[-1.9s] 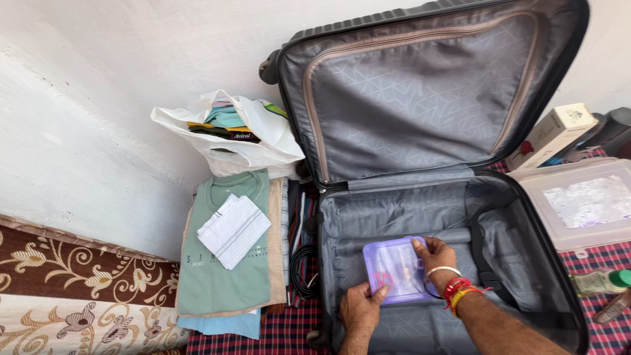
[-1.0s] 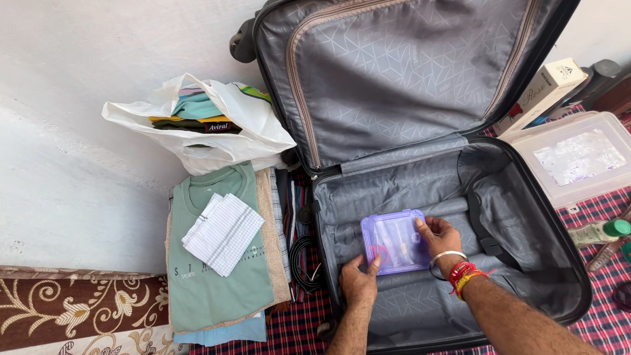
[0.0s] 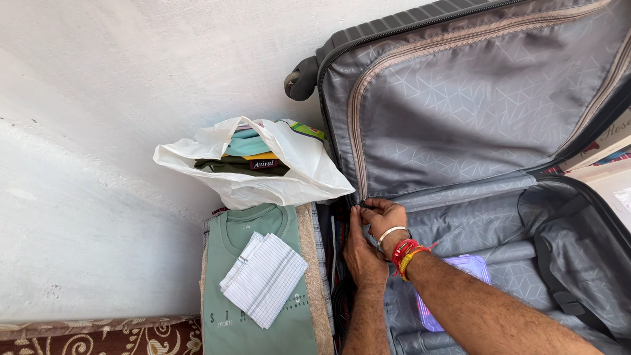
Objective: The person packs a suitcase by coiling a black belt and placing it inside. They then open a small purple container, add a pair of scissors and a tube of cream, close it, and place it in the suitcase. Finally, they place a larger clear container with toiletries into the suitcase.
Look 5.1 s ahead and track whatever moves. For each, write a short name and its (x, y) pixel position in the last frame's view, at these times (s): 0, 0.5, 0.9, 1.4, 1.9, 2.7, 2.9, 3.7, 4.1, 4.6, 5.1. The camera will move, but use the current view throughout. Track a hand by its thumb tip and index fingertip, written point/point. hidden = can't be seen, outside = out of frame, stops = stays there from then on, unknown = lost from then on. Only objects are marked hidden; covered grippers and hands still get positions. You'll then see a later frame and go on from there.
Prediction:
grey zippered suitcase divider flap: (473, 108) (473, 108) (473, 108) (473, 108) (481, 109) (486, 108) (498, 105) (535, 94) (546, 88) (538, 105) (553, 99)
left hand: (382, 233)/(352, 207) (387, 237)/(353, 209) (389, 239)/(354, 209) (390, 245)/(354, 209) (376, 245)/(363, 208) (380, 180)/(363, 176) (391, 164)/(370, 152) (419, 99)/(405, 63) (415, 109)/(410, 72) (450, 151)/(447, 120) (413, 217)/(396, 191)
right hand: (361, 208)/(364, 203) (359, 202)/(363, 204) (361, 199)/(364, 201) (362, 199)/(363, 205) (368, 188)/(367, 199) (365, 139)/(363, 153) (379, 106)/(374, 120) (427, 60)/(420, 57) (437, 56)/(437, 53) (501, 54)/(502, 57) (482, 262)/(495, 269)

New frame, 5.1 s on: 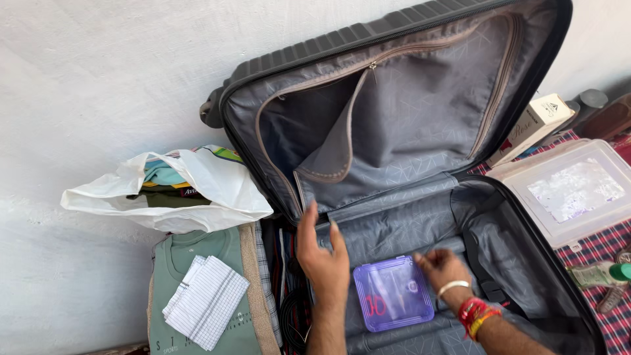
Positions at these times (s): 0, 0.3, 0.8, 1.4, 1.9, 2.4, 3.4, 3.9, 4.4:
small purple plastic container: (393, 293) (386, 293) (373, 260) (310, 248) (291, 163) hidden hidden hidden hidden
grey zippered suitcase divider flap: (414, 123) (414, 123) (414, 123) (414, 123) (417, 108) (458, 88) (472, 84) (469, 83) (463, 72)
left hand: (333, 228)/(314, 205) (373, 297)/(360, 292) (358, 289)/(314, 264) (291, 272)/(276, 251) (294, 195)/(272, 184) (394, 135)/(385, 131) (426, 128)/(417, 128) (418, 129)/(409, 131) (405, 129)/(397, 132)
right hand: (414, 256)/(428, 261) (397, 270)/(410, 270) (385, 228)/(391, 231) (354, 173)/(344, 174) (346, 163)/(353, 168) (359, 193)/(366, 186) (378, 194)/(388, 190) (382, 190)/(389, 180) (366, 185)/(377, 168)

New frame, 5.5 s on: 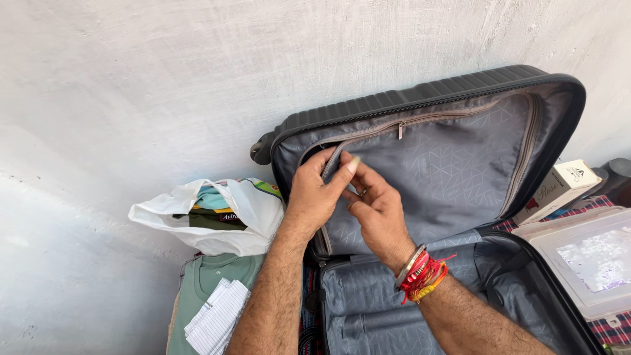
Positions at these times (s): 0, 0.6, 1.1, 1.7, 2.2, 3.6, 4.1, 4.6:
left hand: (354, 164)/(347, 155) (314, 160)/(311, 156) (308, 161)/(308, 159) (307, 162)/(306, 160) (326, 163)/(317, 150) (396, 129)/(393, 135) (364, 129)/(362, 138) (342, 130)/(343, 140)
right hand: (354, 208)/(347, 158) (398, 158)/(406, 148) (388, 135)/(398, 138) (392, 125)/(398, 132) (394, 137)/(401, 141) (409, 123)/(412, 120) (385, 141)/(383, 123) (372, 126)/(378, 122)

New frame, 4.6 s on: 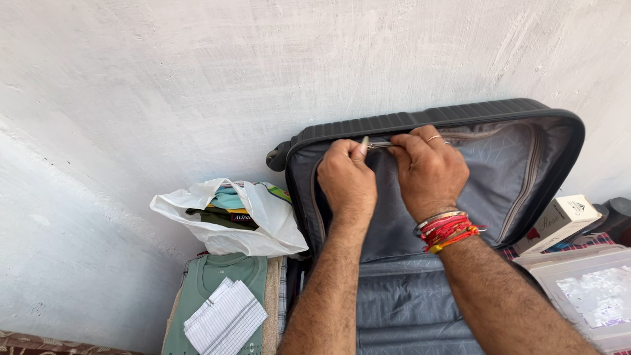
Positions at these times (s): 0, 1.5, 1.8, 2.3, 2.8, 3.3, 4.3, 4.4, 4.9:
grey zippered suitcase divider flap: (429, 192) (412, 189) stops
clear plastic container base: (594, 298) (594, 298) (594, 298) (594, 298) (618, 308) (600, 298) (596, 294) (594, 294) (613, 302)
clear container lid with torn label: (599, 295) (599, 295) (599, 295) (599, 295) (619, 305) (598, 295) (591, 289) (588, 289) (612, 296)
left hand: (362, 145)/(361, 154) (410, 263)/(411, 267) outside outside/(505, 330) (601, 310)/(580, 278) (577, 287)/(557, 264) (574, 275)/(544, 261) (574, 274)/(543, 260) (594, 282)/(556, 260)
right hand: (391, 144)/(397, 142) (435, 278)/(443, 264) (453, 336)/(460, 321) (504, 334)/(511, 321) outside outside outside (630, 326)/outside outside/(615, 323)

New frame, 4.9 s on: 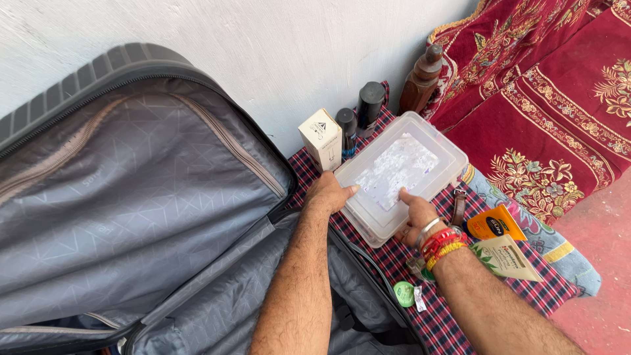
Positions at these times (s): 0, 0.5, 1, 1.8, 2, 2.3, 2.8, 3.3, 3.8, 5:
clear plastic container base: (396, 179) (407, 162) (435, 141) (286, 343) (276, 347) (270, 345) (268, 348) (269, 339) (263, 341) (264, 342)
clear container lid with torn label: (397, 171) (405, 151) (427, 133) (283, 333) (274, 336) (267, 335) (267, 338) (270, 328) (264, 328) (225, 347)
left hand: (357, 189)/(331, 180) (360, 182)/(338, 167) (371, 182)/(340, 167) outside outside outside outside outside outside outside
right hand: (402, 191)/(400, 200) (413, 174)/(409, 177) (439, 172)/(440, 168) outside outside outside outside (311, 346)/(330, 318) (308, 347)/(326, 321) outside/(274, 354)

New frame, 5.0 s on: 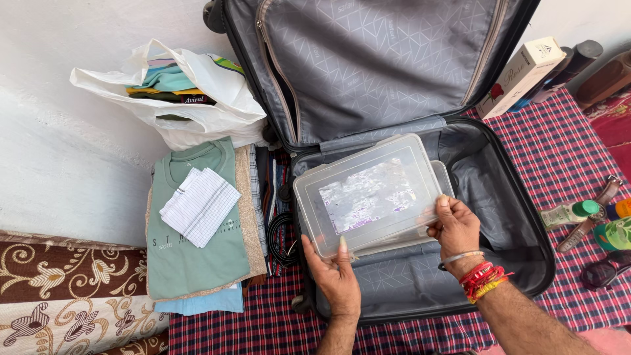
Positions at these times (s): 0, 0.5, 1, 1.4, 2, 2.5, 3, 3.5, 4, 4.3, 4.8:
clear container lid with torn label: (368, 195) (316, 189) (252, 202) (268, 200) (286, 190) (283, 186) (283, 180) stops
pale green face wash tube: (615, 235) (615, 235) (615, 235) (615, 235) (615, 235) (615, 235) (615, 235) (615, 235) (615, 235) outside outside
left hand: (343, 246)/(303, 236) (310, 241)/(286, 229) (250, 248)/(239, 244) (263, 244)/(247, 237) (290, 211)/(271, 208) (318, 216)/(268, 215) (477, 234)/(462, 205) (562, 272)/(565, 239) (557, 272)/(555, 244) (550, 271)/(550, 244) (554, 270)/(548, 245)
right hand: (444, 197)/(435, 202) (386, 212)/(380, 213) (340, 236)/(337, 223) (338, 249)/(335, 239) (352, 249)/(352, 237) (384, 239)/(384, 226) (471, 227)/(473, 217) (578, 254)/(588, 230) outside outside outside

